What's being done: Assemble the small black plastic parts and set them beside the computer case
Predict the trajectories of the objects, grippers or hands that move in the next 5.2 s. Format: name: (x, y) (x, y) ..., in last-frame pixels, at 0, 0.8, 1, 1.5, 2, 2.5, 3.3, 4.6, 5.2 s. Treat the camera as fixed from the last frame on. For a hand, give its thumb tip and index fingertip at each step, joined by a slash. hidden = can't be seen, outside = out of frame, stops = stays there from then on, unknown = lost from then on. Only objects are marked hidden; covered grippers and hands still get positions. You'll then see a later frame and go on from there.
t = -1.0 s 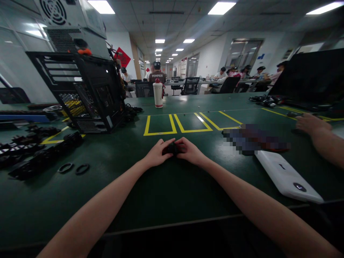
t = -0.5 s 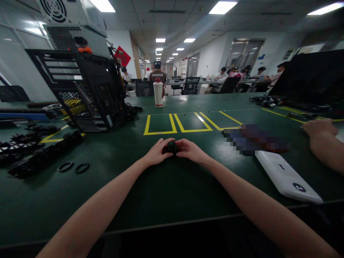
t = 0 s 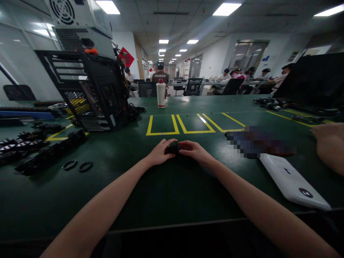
left hand: (173, 156)/(177, 141) (174, 156)/(177, 141) (174, 156)/(177, 141) (174, 157)/(177, 141) (181, 159)/(177, 139) stops

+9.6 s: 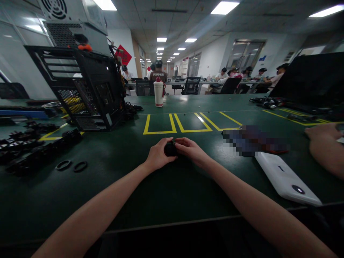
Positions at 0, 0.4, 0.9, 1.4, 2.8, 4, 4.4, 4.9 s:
left hand: (176, 157)/(174, 139) (176, 157)/(174, 139) (176, 158)/(175, 139) (176, 158)/(175, 139) (177, 159)/(176, 140) (177, 159)/(175, 142) (177, 160)/(176, 143) (183, 157)/(180, 148)
right hand: (176, 146)/(175, 142) (176, 147)/(175, 142) (176, 146)/(174, 144) (176, 147)/(175, 144) (178, 153)/(175, 145) (176, 151)/(176, 147) (177, 150)/(176, 144) (184, 148)/(181, 144)

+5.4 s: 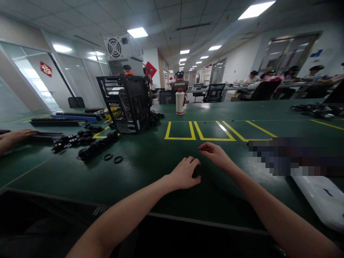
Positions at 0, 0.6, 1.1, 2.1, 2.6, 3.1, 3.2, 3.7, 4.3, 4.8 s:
small black plastic part: (196, 171) (110, 175) (91, 171) (131, 134) stops
small black plastic part: (84, 156) (84, 156) (84, 156) (84, 156) (84, 156) (87, 151) (94, 149) (188, 157) stops
left hand: (201, 178)/(202, 167) (114, 178)/(118, 170) (97, 173)/(98, 167) (132, 138)/(134, 133) (120, 132)/(115, 125) (95, 153)/(87, 149) (104, 150)/(95, 145) (194, 164)/(185, 153) (191, 169)/(191, 152) (192, 169)/(190, 153)
right hand: (201, 152)/(199, 149) (198, 156)/(195, 154) (198, 157)/(195, 155) (197, 157)/(194, 157) (197, 159)/(193, 158) (195, 161)/(191, 160) (193, 161)/(190, 160) (192, 154)/(191, 158) (190, 155)/(190, 157) (190, 156)/(188, 156)

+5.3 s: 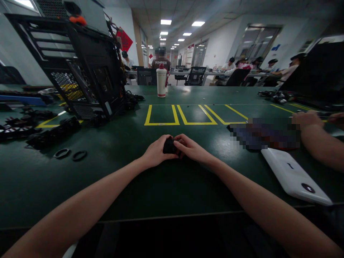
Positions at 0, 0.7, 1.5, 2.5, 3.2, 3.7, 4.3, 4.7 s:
left hand: (178, 156)/(173, 138) (181, 157)/(177, 140) (181, 155)/(175, 139) (182, 156)/(176, 140) (175, 159)/(175, 142) (174, 156)/(173, 147) (174, 157)/(174, 144) (179, 159)/(178, 137)
right hand: (175, 144)/(173, 143) (176, 147)/(174, 141) (178, 143)/(177, 142) (179, 148)/(177, 141) (180, 147)/(177, 143) (181, 150)/(177, 141) (181, 150)/(177, 143) (182, 153)/(179, 142)

